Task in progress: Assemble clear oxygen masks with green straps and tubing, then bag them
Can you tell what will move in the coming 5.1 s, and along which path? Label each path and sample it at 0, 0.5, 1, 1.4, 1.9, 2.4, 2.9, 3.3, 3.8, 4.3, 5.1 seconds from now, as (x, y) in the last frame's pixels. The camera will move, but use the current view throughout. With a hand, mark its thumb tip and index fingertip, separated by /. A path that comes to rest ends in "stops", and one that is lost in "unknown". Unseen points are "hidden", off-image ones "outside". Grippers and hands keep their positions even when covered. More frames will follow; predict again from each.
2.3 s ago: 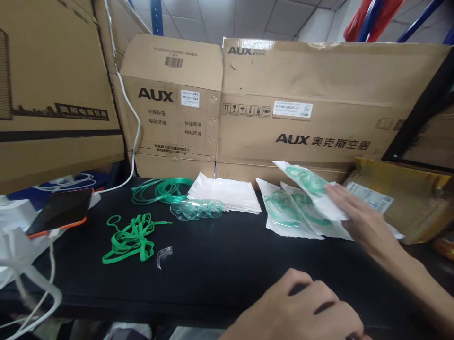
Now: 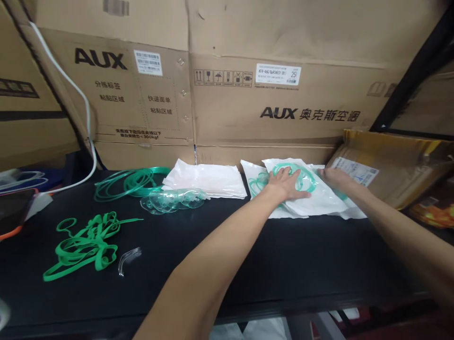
clear oxygen mask: hidden hidden hidden hidden (179, 203) (230, 222) (225, 256) (224, 259) (229, 251) (231, 243) (234, 236)
metal nose clip strip: hidden hidden hidden hidden hidden hidden (129, 266) (138, 264) (189, 251) (198, 247) (216, 239)
left hand: (313, 194)/(299, 171) (309, 191)/(295, 167) (311, 190)/(298, 169) (313, 213)/(303, 201) (169, 199)/(175, 187) (161, 214)/(165, 204) (146, 244)/(143, 251) (154, 243)/(148, 249) (193, 235)/(194, 236) (201, 243)/(201, 245) (216, 237)/(218, 234)

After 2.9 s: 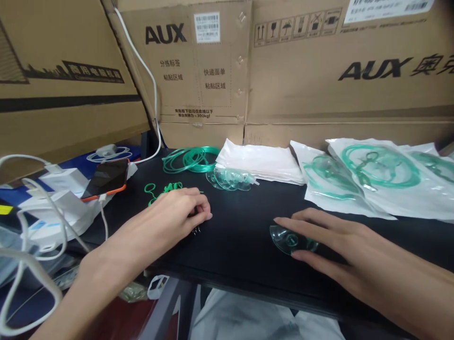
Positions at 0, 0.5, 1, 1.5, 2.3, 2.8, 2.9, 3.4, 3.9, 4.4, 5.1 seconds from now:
clear oxygen mask: (291, 239) (290, 243) (294, 235) (295, 227) (303, 221) (302, 222) (303, 216) (311, 186) (327, 182) (334, 190) (338, 193)
metal nose clip strip: (196, 228) (204, 228) (247, 226) (260, 224) (284, 220) (287, 219) (287, 213) (298, 178) (319, 169) (325, 183) (334, 184)
left hand: (209, 212)/(206, 218) (215, 212)/(209, 216) (252, 211)/(251, 213) (263, 220)/(261, 222) (284, 218)/(285, 215) (290, 218)/(287, 212) (292, 213)/(284, 204) (304, 173)/(290, 198) (315, 174)/(319, 185) (320, 186)/(328, 183) (331, 189)/(320, 191)
right hand: (296, 246)/(274, 218) (294, 245)/(276, 224) (300, 239)/(287, 211) (299, 232)/(290, 207) (295, 218)/(289, 209) (298, 220)/(291, 211) (299, 214)/(292, 205) (309, 194)/(309, 178) (320, 190)/(321, 162) (317, 200)/(331, 180) (324, 205)/(337, 194)

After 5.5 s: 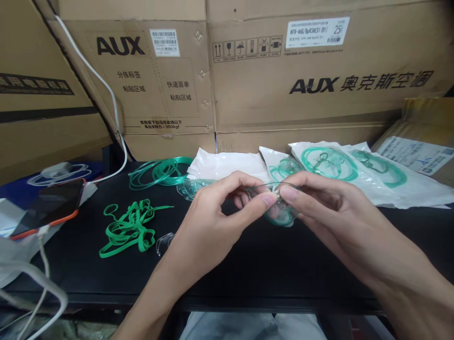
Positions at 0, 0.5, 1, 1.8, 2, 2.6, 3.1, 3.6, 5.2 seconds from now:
clear oxygen mask: (279, 205) (281, 199) (281, 203) (275, 202) (271, 205) (281, 204) (284, 200) (265, 228) (294, 229)
metal nose clip strip: (276, 189) (275, 181) (274, 181) (272, 182) (271, 187) (272, 188) (271, 188) (259, 221) (282, 227)
left hand: (273, 196)/(268, 203) (264, 177)/(264, 207) (269, 184)/(276, 202) (267, 182)/(272, 202) (272, 189)/(277, 199) (280, 200)/(272, 205) (278, 193)/(286, 194) (195, 222)/(205, 223) (228, 167)/(227, 172)
right hand: (280, 197)/(285, 210) (293, 177)/(274, 188) (289, 178)/(281, 181) (285, 181)/(273, 189) (283, 182)/(269, 196) (283, 180)/(273, 189) (273, 203)/(265, 180) (277, 247)/(266, 228) (291, 234)/(280, 220)

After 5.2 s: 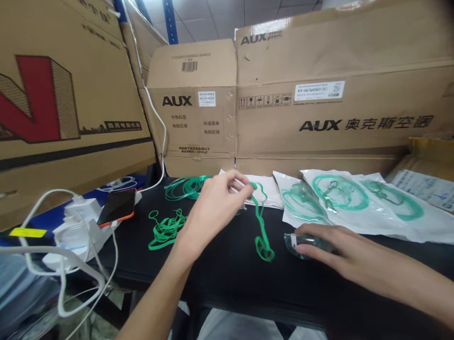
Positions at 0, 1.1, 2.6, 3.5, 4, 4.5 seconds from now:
clear oxygen mask: (304, 245) (310, 230) (299, 211) (294, 228) (297, 231) (297, 226)
metal nose clip strip: (293, 242) (298, 220) (287, 201) (285, 211) hidden hidden
green elastic strap: (262, 227) (265, 233) (268, 244) (279, 257) (274, 248) (291, 241)
left hand: (250, 188)/(249, 191) (286, 264)/(282, 267) (294, 219)/(296, 225) (283, 220)/(289, 233) (280, 222)/(284, 235) (286, 224)/(290, 236)
right hand: (300, 247)/(292, 237) (302, 231)/(300, 225) (297, 221)/(291, 224) (297, 222)/(291, 226) (319, 212)/(317, 218) (289, 242)/(286, 213)

